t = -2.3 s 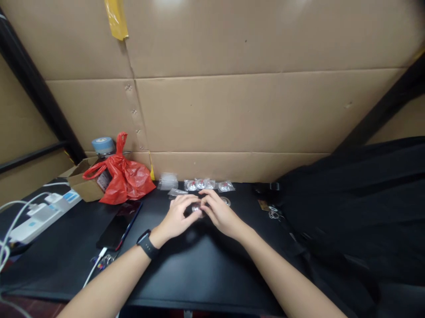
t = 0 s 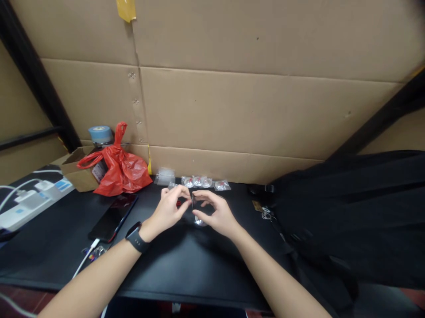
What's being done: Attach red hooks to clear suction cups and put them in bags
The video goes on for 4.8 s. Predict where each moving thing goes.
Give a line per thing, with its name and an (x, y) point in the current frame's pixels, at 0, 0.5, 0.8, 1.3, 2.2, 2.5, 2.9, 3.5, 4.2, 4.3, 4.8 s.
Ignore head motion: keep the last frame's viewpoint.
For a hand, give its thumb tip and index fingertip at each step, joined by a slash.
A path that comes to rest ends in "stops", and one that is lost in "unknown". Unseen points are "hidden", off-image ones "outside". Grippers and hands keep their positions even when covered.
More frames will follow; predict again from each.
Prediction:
clear suction cup with red hook: (200, 220) (200, 220) (200, 220) (200, 220) (200, 220) (200, 220) (201, 221) (197, 203) (199, 205) (200, 204) (205, 198)
clear suction cup: (193, 201) (196, 198) (198, 197) (195, 200) (195, 206) (187, 212) (192, 208) (194, 202) (196, 205) (197, 203) (202, 198)
small red hook: (190, 202) (193, 202) (195, 201) (193, 202) (193, 208) (193, 210) (188, 211) (191, 202) (193, 206) (194, 204) (197, 199)
left hand: (189, 201)/(190, 198) (193, 201)/(191, 199) (192, 199)/(193, 201) (191, 201)/(193, 202) (191, 204)/(195, 202) (196, 214)/(195, 215) (190, 205)/(190, 211) (191, 199)/(191, 202) (193, 205)/(193, 207) (190, 206)/(192, 206) (178, 200)/(182, 198)
right hand: (195, 212)/(193, 195) (196, 209)/(197, 194) (199, 209)/(200, 193) (194, 214)/(199, 198) (197, 208)/(196, 212) (197, 210)/(197, 214) (205, 216)/(203, 219) (196, 201)/(196, 197) (195, 215)/(191, 196) (196, 213)/(192, 196) (200, 205)/(199, 191)

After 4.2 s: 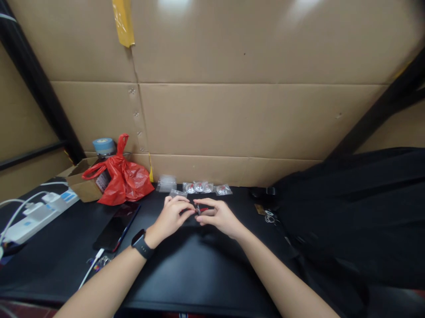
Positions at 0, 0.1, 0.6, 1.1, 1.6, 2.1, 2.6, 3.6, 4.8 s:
clear suction cup with red hook: (201, 210) (202, 209) (207, 203) (213, 205) (220, 209) (222, 207) (223, 218) (206, 205) (199, 210)
clear suction cup: (198, 210) (199, 209) (203, 203) (208, 204) (216, 209) (217, 206) (220, 218) (204, 205) (196, 210)
small red hook: (195, 211) (196, 210) (199, 204) (205, 207) hidden hidden hidden hidden hidden
small clear plastic bag: (178, 193) (178, 193) (179, 194) (186, 192) (208, 224) (215, 227) (205, 212) (203, 213) (197, 210)
left hand: (195, 210)/(196, 212) (192, 212)/(194, 211) (180, 206)/(185, 204) (185, 205)/(193, 200) (205, 238)/(205, 219) (210, 247)/(218, 234) (203, 233)/(210, 226) (202, 237)/(210, 233) (188, 211)/(190, 206)
right hand: (197, 220)/(193, 201) (198, 219)/(194, 202) (202, 210)/(200, 196) (208, 212)/(204, 198) (215, 217)/(210, 202) (217, 215)/(212, 202) (221, 229)/(218, 218) (206, 211)/(205, 209) (204, 213)/(208, 216)

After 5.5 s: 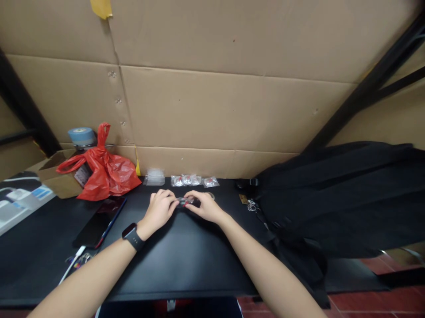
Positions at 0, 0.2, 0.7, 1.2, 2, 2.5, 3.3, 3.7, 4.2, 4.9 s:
small clear plastic bag: (185, 201) (186, 200) (204, 180) stops
clear suction cup: hidden hidden (207, 197) (207, 197) (197, 192) (181, 197) (182, 198) (183, 197) (182, 198) (179, 204)
small red hook: hidden hidden hidden hidden (171, 197) (178, 199) (179, 199) (180, 200) (180, 200) (184, 204)
left hand: (178, 202)/(178, 205) (178, 200)/(178, 203) (164, 196)/(167, 198) (166, 201)/(168, 202) (174, 199)/(177, 199) (179, 198)/(181, 200) (180, 199)/(182, 200) (181, 200)/(182, 199) (181, 200)/(182, 202) (184, 211)/(186, 201)
right hand: (186, 206)/(184, 200) (191, 200)/(191, 194) (209, 179)/(209, 175) (208, 189)/(206, 187) (195, 198)/(195, 190) (179, 209)/(182, 192) (179, 211)/(185, 197) (180, 210)/(186, 196) (181, 207)/(184, 200) (188, 202)/(187, 206)

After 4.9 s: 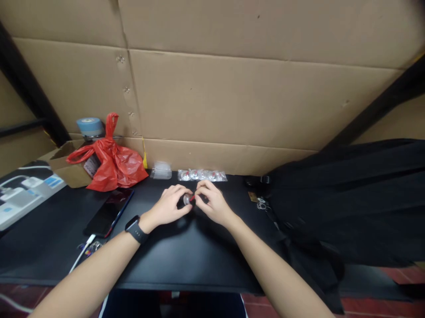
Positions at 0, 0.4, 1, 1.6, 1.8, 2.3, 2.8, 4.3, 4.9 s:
clear suction cup: (187, 199) (192, 206) (192, 206) (192, 206) (192, 206) (192, 206) (192, 206) (192, 206) (191, 198)
clear suction cup: hidden hidden (215, 191) (189, 192) (189, 191) (189, 191) (190, 194) (186, 200) (188, 196)
left hand: (192, 205)/(194, 196) (174, 196)/(175, 196) (178, 191)/(177, 192) (189, 194)/(189, 195) (190, 195)/(185, 192) (190, 193)/(183, 190) (189, 194)/(184, 192) (189, 203)/(191, 202) (186, 195)/(186, 198)
right hand: (196, 197)/(195, 201) (206, 197)/(203, 192) (213, 191)/(211, 185) (188, 203)/(190, 188) (187, 204)/(190, 189) (186, 203)/(193, 191) (197, 194)/(190, 202) (194, 200)/(191, 200) (192, 197)/(192, 198)

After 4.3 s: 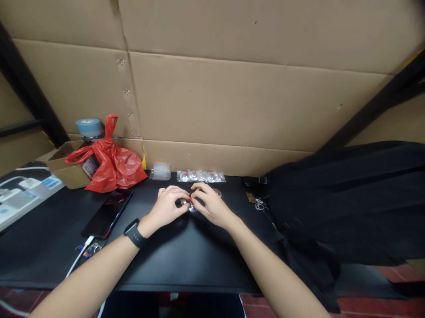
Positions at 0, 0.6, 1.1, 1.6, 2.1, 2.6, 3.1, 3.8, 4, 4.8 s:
clear suction cup: (193, 208) (190, 199) (189, 196) (191, 197) (194, 196) (196, 195) (205, 185) (210, 204) (209, 200) (193, 192)
small red hook: hidden hidden hidden (196, 197) (199, 197) (200, 195) (208, 188) (210, 204) (210, 199) hidden
clear suction cup: (185, 201) (187, 197) (187, 195) (188, 197) (190, 196) (192, 194) (200, 184) (205, 203) (206, 199) (191, 192)
small red hook: (191, 201) (184, 197) (185, 196) (184, 197) (187, 195) (188, 194) (196, 185) hidden hidden hidden
small clear plastic bag: hidden hidden hidden hidden hidden (160, 174) (176, 179) (193, 192) (193, 192) (191, 198)
left hand: (188, 204)/(190, 203) (185, 196)/(185, 199) (187, 194)/(187, 196) (168, 190)/(169, 185) (165, 188)/(168, 183) (166, 187)/(168, 181) (178, 188)/(180, 184) (198, 216)/(201, 206) (197, 216)/(201, 209) (194, 221)/(199, 213)
right hand: (193, 201)/(190, 201) (191, 198)/(191, 199) (191, 199)/(188, 188) (189, 206)/(188, 192) (194, 204)/(189, 191) (195, 202)/(191, 189) (202, 194)/(199, 182) (207, 210)/(200, 199) (206, 207)/(202, 198) (196, 195)/(194, 193)

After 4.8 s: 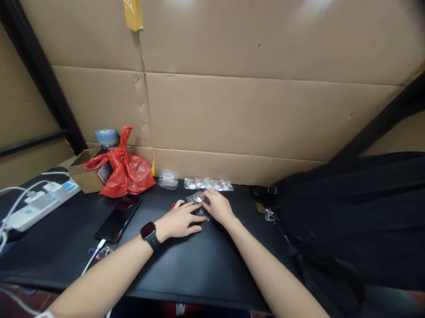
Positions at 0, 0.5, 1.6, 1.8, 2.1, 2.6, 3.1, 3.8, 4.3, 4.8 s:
clear suction cup: (200, 200) (203, 203) (199, 200) (209, 193) hidden hidden hidden hidden hidden hidden
clear suction cup: (198, 200) (200, 203) (196, 200) (206, 193) hidden hidden hidden hidden hidden hidden
small clear plastic bag: (198, 205) (206, 205) (195, 204) (206, 197) (226, 184) (214, 186) (210, 187) stops
clear suction cup: hidden hidden hidden hidden (221, 202) (221, 202) (221, 200) (207, 196) (199, 199) (199, 202)
small red hook: hidden hidden hidden hidden hidden hidden hidden (184, 197) (195, 200) (199, 204)
left hand: (201, 229)/(206, 221) (195, 212)/(200, 210) (192, 202)/(192, 208) (191, 202)/(190, 204) (179, 198)/(183, 194) (177, 198)/(179, 195) (174, 203)/(175, 205) (185, 200)/(186, 198) (194, 201)/(194, 199) (197, 203)/(199, 203)
right hand: (203, 203)/(201, 200) (203, 215)/(201, 207) (201, 208)/(200, 200) (211, 198)/(211, 192) (227, 186)/(230, 179) (218, 192)/(214, 189) (217, 204)/(215, 195) (208, 205)/(206, 193) (202, 209)/(203, 191) (202, 212)/(201, 192)

